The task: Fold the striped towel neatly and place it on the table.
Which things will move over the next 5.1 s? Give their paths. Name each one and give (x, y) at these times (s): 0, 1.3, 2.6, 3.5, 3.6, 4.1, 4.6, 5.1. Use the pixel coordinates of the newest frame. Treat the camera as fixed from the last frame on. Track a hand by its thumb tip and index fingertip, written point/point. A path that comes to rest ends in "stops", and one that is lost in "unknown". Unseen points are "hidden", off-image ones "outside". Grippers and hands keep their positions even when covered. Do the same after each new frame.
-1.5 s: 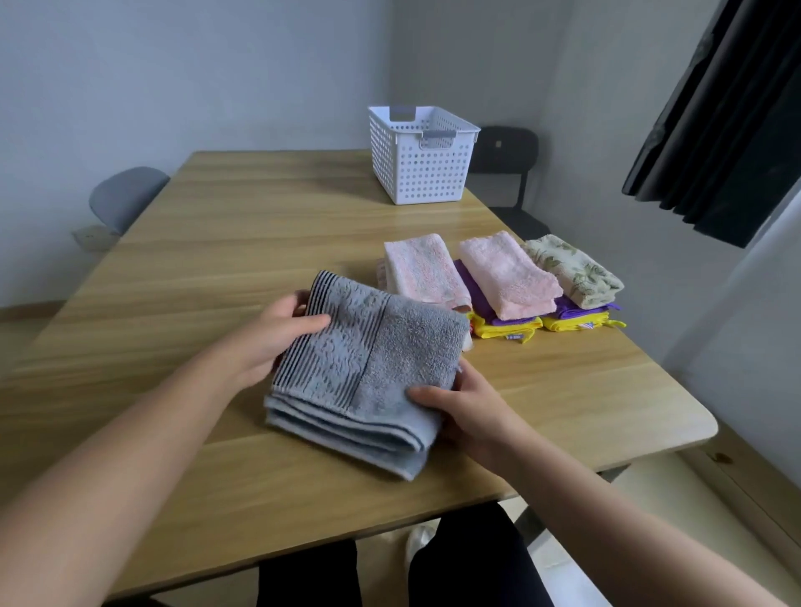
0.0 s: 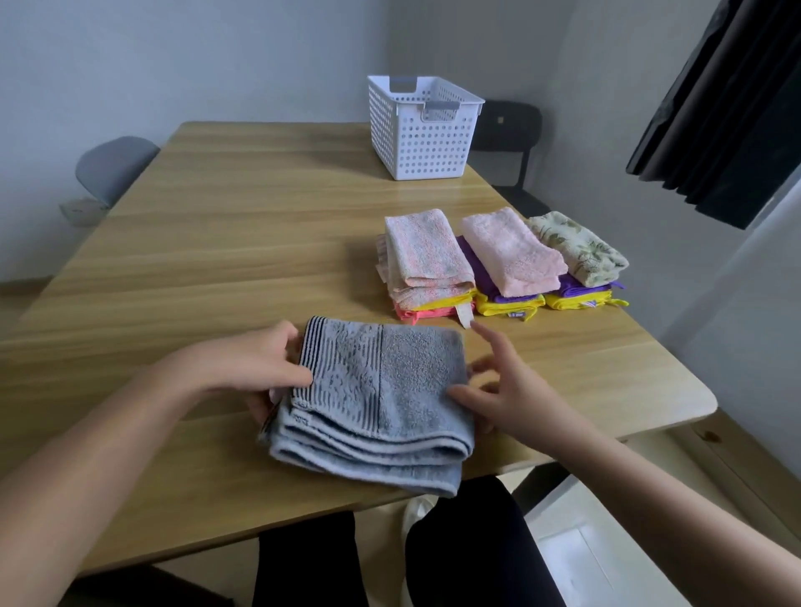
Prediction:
gray striped towel: (378, 398) (334, 383) (306, 383) (312, 352) (312, 351) (308, 349) (318, 371) (323, 388)
left hand: (316, 383)/(307, 349) (258, 265)/(262, 256) (273, 468)/(283, 441) (250, 374)/(231, 345) (257, 375)/(227, 329) (277, 402)/(261, 345) (275, 299)/(265, 263) (269, 298)/(260, 291)
right hand: (446, 387)/(460, 318) (383, 242)/(367, 247) (352, 485)/(336, 403) (362, 361)/(372, 360) (362, 369)/(373, 333) (309, 415)/(324, 349) (321, 294)/(321, 274) (327, 299)/(322, 269)

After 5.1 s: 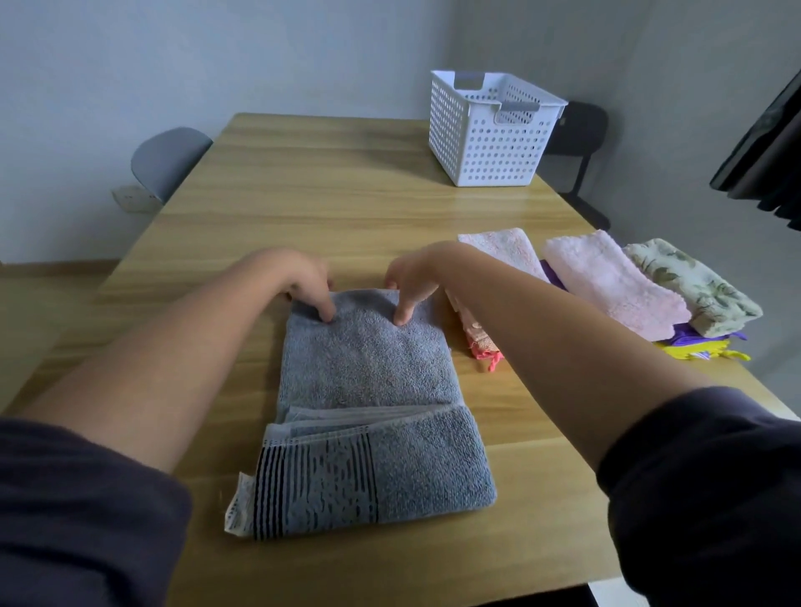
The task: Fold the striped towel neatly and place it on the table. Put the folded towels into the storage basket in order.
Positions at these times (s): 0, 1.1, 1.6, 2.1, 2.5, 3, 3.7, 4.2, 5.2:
gray striped towel: (369, 411) (373, 442) (382, 383) (398, 300) (398, 306) (409, 307) stops
white storage basket: (493, 129) (493, 129) (493, 129) (493, 129) (493, 129) (493, 129) (493, 129) (491, 117) (403, 50)
left hand: (328, 320)/(318, 311) (306, 545)/(341, 430) (360, 395)/(338, 360) (359, 283)/(357, 252) (355, 323)/(380, 284) (428, 223)/(448, 209) (483, 51)/(488, 58) (459, 116)/(476, 111) (328, 16)/outside
right hand: (392, 325)/(384, 288) (459, 523)/(420, 455) (395, 491)/(396, 421) (381, 360)/(382, 314) (417, 372)/(415, 319) (512, 240)/(501, 202) (558, 71)/(551, 86) (504, 104)/(501, 128) (504, 74)/(496, 51)

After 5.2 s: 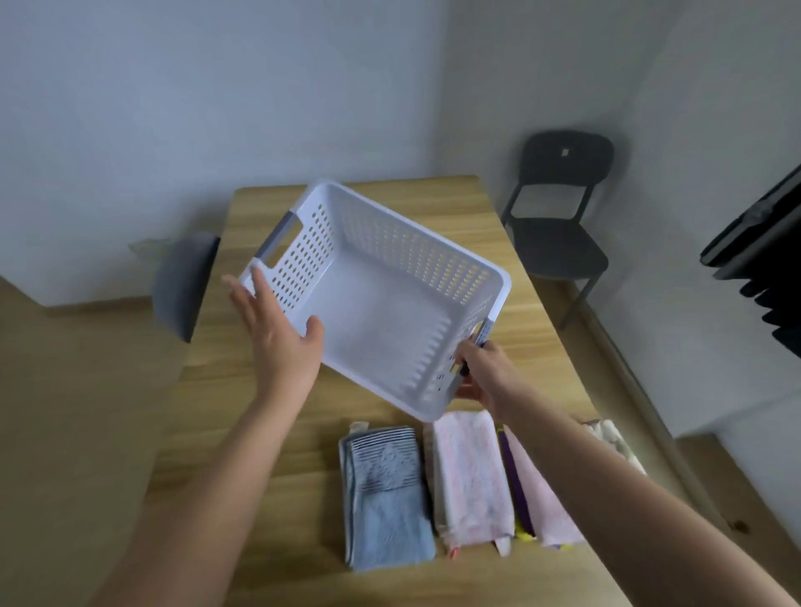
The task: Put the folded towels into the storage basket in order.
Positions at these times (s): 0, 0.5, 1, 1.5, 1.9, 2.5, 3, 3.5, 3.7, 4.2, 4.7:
gray striped towel: (387, 496) (387, 496) (387, 496) (387, 496) (387, 496) (391, 511) (384, 515) (417, 489) (402, 479) (406, 478) (425, 479)
white storage basket: (376, 300) (240, 440) (209, 563) (262, 552) stops
pale pink patterned towel: (471, 478) (471, 478) (471, 478) (471, 478) (471, 478) (471, 478) (471, 478) (471, 478) (471, 478) (466, 454) (483, 447)
left hand: (308, 314)/(250, 267) (99, 459)/(43, 435) (61, 562)/(57, 545) (168, 488)/(151, 449) (431, 433)/(427, 423) (401, 479)/(392, 443) (404, 485)/(397, 437) (436, 453)/(436, 426) (416, 437)/(422, 421) (423, 442)/(428, 427) (447, 434)/(453, 413)
right hand: (457, 358)/(447, 351) (346, 491)/(331, 488) (330, 527)/(318, 530) (349, 474)/(350, 490) (480, 514)/(473, 510) (487, 540)/(484, 550) (412, 562)/(427, 559) (447, 537)/(454, 525) (492, 504)/(485, 509) (487, 474)/(500, 474) (470, 466)/(462, 458)

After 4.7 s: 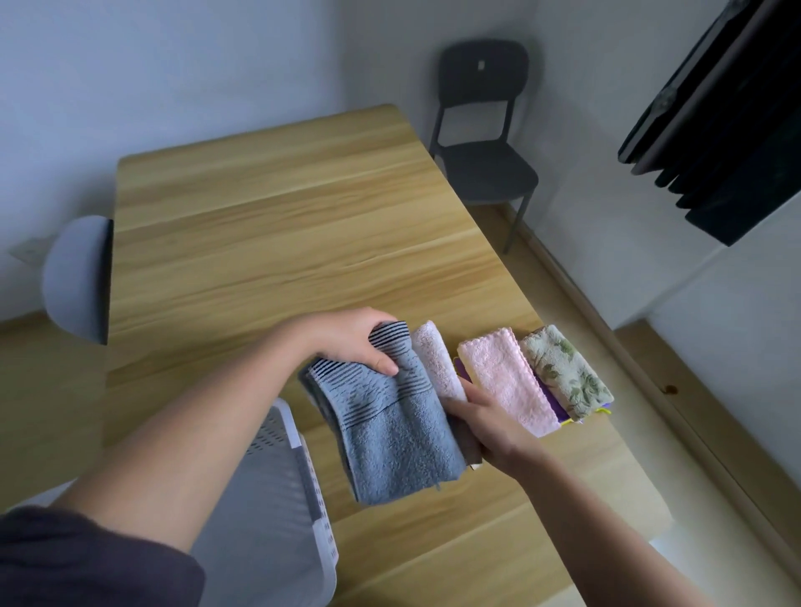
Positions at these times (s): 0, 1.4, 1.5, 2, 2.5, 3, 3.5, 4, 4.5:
gray striped towel: (386, 419) (233, 508) (266, 486) (273, 487) (275, 490) (276, 489) (283, 487) (281, 492) (263, 491)
pale pink patterned towel: (439, 375) (292, 459) (326, 440) (334, 465) (346, 469) (347, 468) (355, 466) (355, 467) (377, 480)
left hand: (399, 372)/(402, 350) (230, 486)/(238, 479) (263, 464)/(267, 455) (269, 467)/(272, 458) (270, 474)/(266, 467) (229, 466)/(203, 440) (299, 526)/(290, 429) (297, 505)/(288, 429) (403, 378)/(412, 378)
right hand: (428, 396)/(420, 391) (257, 504)/(278, 459) (290, 484)/(311, 437) (336, 454)/(326, 464) (340, 445)/(339, 455) (376, 440)/(379, 400) (361, 485)/(336, 422) (358, 472)/(334, 417) (469, 388)/(451, 374)

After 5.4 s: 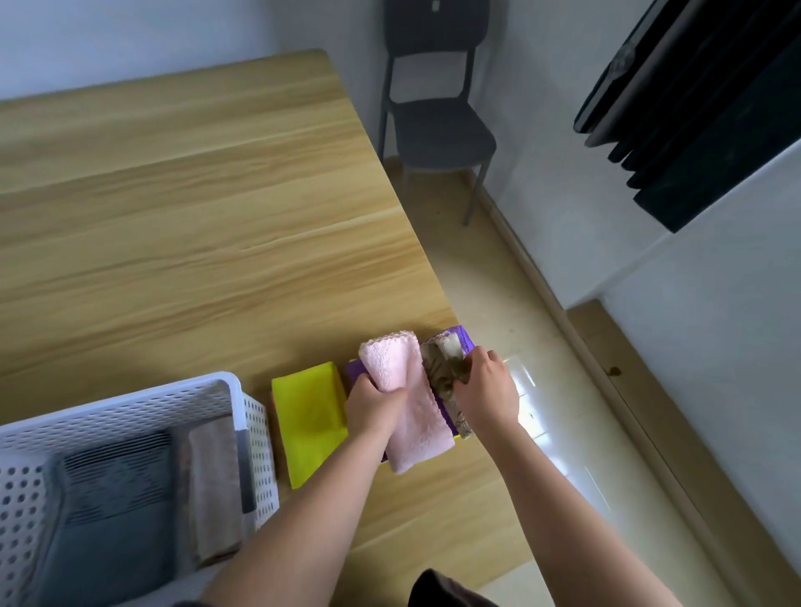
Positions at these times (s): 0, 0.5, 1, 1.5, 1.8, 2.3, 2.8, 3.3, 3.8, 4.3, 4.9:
pink scalloped towel: (404, 398) (397, 410) (391, 420) (211, 454) (28, 554) (89, 514) (44, 528) (71, 503) (67, 513) stops
leaf-print towel: (447, 373) (447, 378) (449, 381) (359, 394) (148, 495) (192, 482) (174, 496) (173, 496) (167, 503) (155, 501) (130, 516)
left hand: (400, 389)/(386, 386) (396, 405)/(385, 395) (389, 412)/(378, 399) (229, 445)/(231, 414) (32, 528)/(47, 512) (76, 492)/(78, 495) (85, 502)/(52, 448) (141, 525)/(145, 460) (143, 530)/(150, 460) (138, 526)/(135, 461) (119, 456)/(140, 440)
right hand: (466, 381)/(472, 367) (461, 382)/(470, 351) (457, 381)/(462, 371) (352, 393)/(347, 379) (127, 504)/(138, 471) (176, 495)/(202, 474) (173, 488)/(186, 481) (175, 487)/(212, 458) (175, 518)/(191, 432) (168, 535)/(162, 445) (196, 459)/(182, 429)

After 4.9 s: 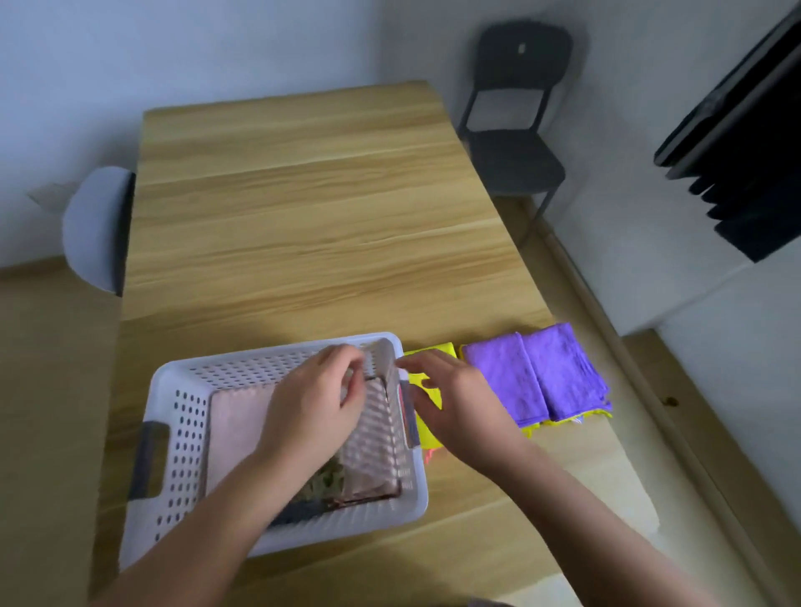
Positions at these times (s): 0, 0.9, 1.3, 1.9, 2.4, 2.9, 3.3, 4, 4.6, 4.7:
purple cloth: (507, 378) (511, 378) (524, 376) (507, 361) (244, 443) (262, 448) (265, 447) (240, 439) stops
purple cloth: (567, 370) (557, 368) (569, 367) (587, 342) (352, 417) (358, 423) (346, 427) (363, 407) (358, 423) (358, 423)
left hand: (360, 373)/(363, 367) (505, 375)/(475, 372) (522, 371)/(515, 367) (497, 357)/(506, 348) (241, 435)/(251, 425) (260, 439)/(263, 435) (257, 440)/(260, 430) (222, 425)/(196, 405) (237, 467)/(254, 422) (238, 480)/(259, 422)
right hand: (409, 386)/(393, 363) (560, 370)/(578, 358) (564, 364)/(572, 355) (572, 334)/(558, 332) (349, 413)/(342, 401) (361, 420)/(384, 410) (356, 423)/(377, 369) (337, 428)/(338, 409) (371, 452)/(360, 435) (368, 443)/(362, 431)

